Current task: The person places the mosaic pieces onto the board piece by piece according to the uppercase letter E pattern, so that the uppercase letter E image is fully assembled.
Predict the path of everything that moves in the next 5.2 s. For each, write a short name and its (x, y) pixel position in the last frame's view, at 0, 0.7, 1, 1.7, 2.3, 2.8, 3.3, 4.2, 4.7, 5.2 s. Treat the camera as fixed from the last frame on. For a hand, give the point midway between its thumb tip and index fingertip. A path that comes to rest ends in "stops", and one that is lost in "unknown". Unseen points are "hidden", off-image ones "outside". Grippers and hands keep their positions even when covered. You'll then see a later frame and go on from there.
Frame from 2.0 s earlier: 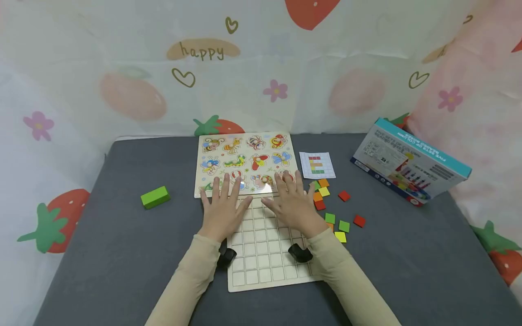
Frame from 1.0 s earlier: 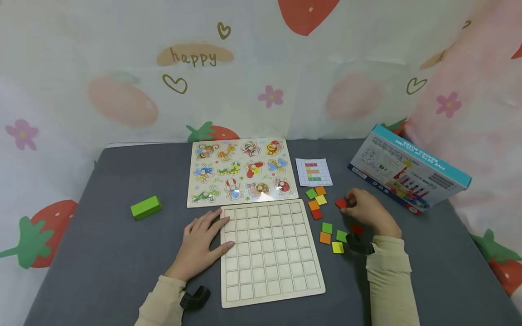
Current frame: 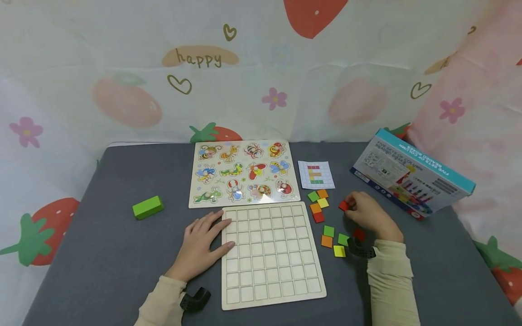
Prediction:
red square tile: (343, 206) (300, 207) (267, 217) (254, 224) stops
red square tile: (360, 235) (360, 235) (360, 235) (360, 235) (360, 235) (360, 235) (359, 236) (348, 223) (291, 218) (266, 223)
right hand: (336, 204) (297, 205) (266, 216) (253, 221) (266, 225) (331, 234) (348, 237) (340, 222) (287, 219) (265, 221)

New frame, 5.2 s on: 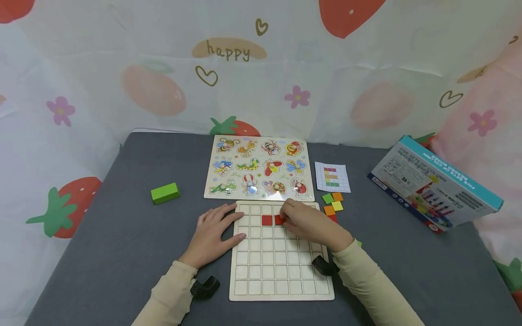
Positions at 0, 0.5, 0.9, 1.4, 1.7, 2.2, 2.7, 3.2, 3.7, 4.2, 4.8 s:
red square tile: (333, 218) (333, 218) (333, 218) (333, 218) (333, 218) (331, 220) (332, 223) (327, 218) (295, 215) (290, 220) (290, 220)
right hand: (279, 219) (276, 220) (276, 220) (300, 218) (323, 216) (325, 217) (324, 220) (319, 217) (290, 216) (286, 218) (284, 219)

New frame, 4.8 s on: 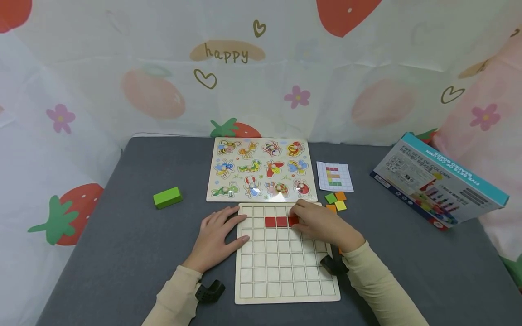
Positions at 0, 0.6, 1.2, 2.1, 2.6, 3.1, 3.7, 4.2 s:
orange square tile: (340, 196) (340, 196) (340, 196) (341, 205) (340, 208) (328, 208) (282, 230) (272, 234)
right hand: (287, 220) (292, 212) (333, 196) (332, 204) (333, 207) (322, 211) (280, 228) (271, 233)

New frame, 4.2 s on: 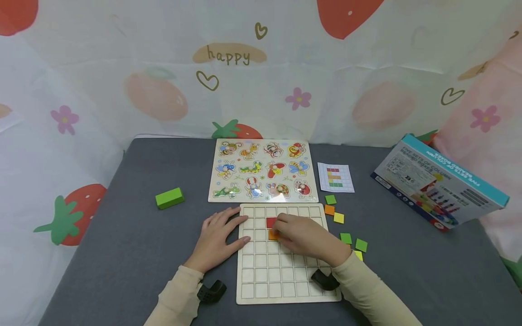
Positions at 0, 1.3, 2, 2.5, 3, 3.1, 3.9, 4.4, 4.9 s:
green square tile: (330, 199) (330, 199) (331, 200) (335, 199) (312, 209) (303, 216) (272, 246) stops
right hand: (272, 233) (298, 210) (323, 200) (327, 199) (307, 212) (301, 217) (271, 243) stops

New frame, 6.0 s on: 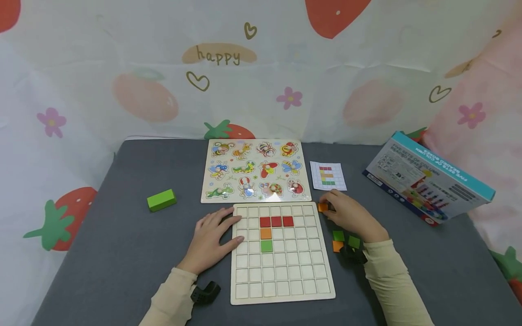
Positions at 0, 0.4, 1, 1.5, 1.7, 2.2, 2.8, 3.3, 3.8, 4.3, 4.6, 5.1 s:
orange square tile: (323, 206) (313, 209) (278, 244) stops
green square tile: (338, 235) (338, 235) (338, 235) (338, 235) (338, 235) (338, 235) (338, 234) (338, 231) (304, 241) (291, 245) stops
right hand: (313, 205) (306, 211) (274, 242) (273, 243) (272, 243) (284, 235) (329, 232) (328, 230) (301, 238) (288, 243) stops

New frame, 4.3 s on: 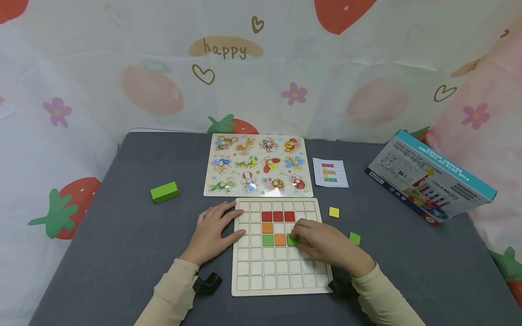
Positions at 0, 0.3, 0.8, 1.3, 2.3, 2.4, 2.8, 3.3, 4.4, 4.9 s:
yellow square tile: (334, 212) (334, 212) (334, 212) (333, 212) (331, 210) (325, 210) (295, 225) (273, 251) (269, 253) (268, 252)
right hand: (289, 238) (289, 237) (288, 236) (320, 209) (322, 210) (318, 212) (291, 226) (269, 248) (265, 251) (303, 234)

